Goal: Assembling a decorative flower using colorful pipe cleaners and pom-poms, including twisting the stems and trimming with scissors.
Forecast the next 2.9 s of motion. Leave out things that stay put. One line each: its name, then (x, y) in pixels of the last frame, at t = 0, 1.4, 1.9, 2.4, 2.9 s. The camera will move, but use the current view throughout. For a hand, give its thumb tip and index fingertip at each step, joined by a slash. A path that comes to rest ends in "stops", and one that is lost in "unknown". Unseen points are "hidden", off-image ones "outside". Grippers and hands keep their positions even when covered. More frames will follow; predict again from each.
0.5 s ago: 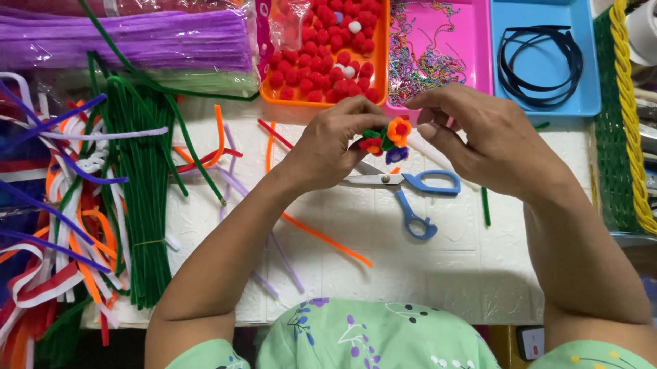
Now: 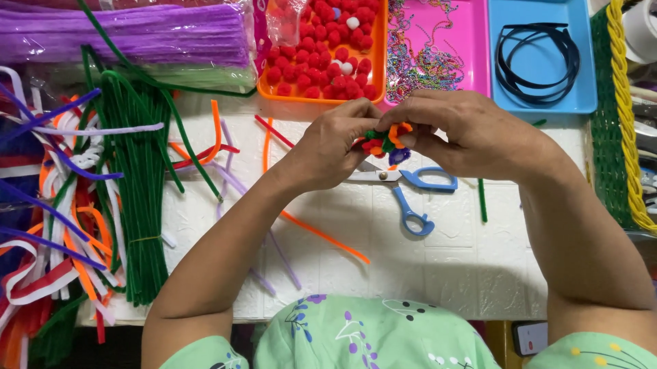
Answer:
bunch of pipe cleaner flowers: (388, 142) (379, 104) (379, 106) (375, 106) (370, 102)
left hand: (370, 145)/(393, 135) (374, 115)/(366, 108) (375, 120)/(368, 104) (359, 118)/(368, 89) (359, 109)/(365, 91)
right hand: (405, 136)/(381, 124) (387, 83)/(379, 85) (381, 93)/(377, 95) (390, 81)/(382, 79) (418, 75)/(413, 56)

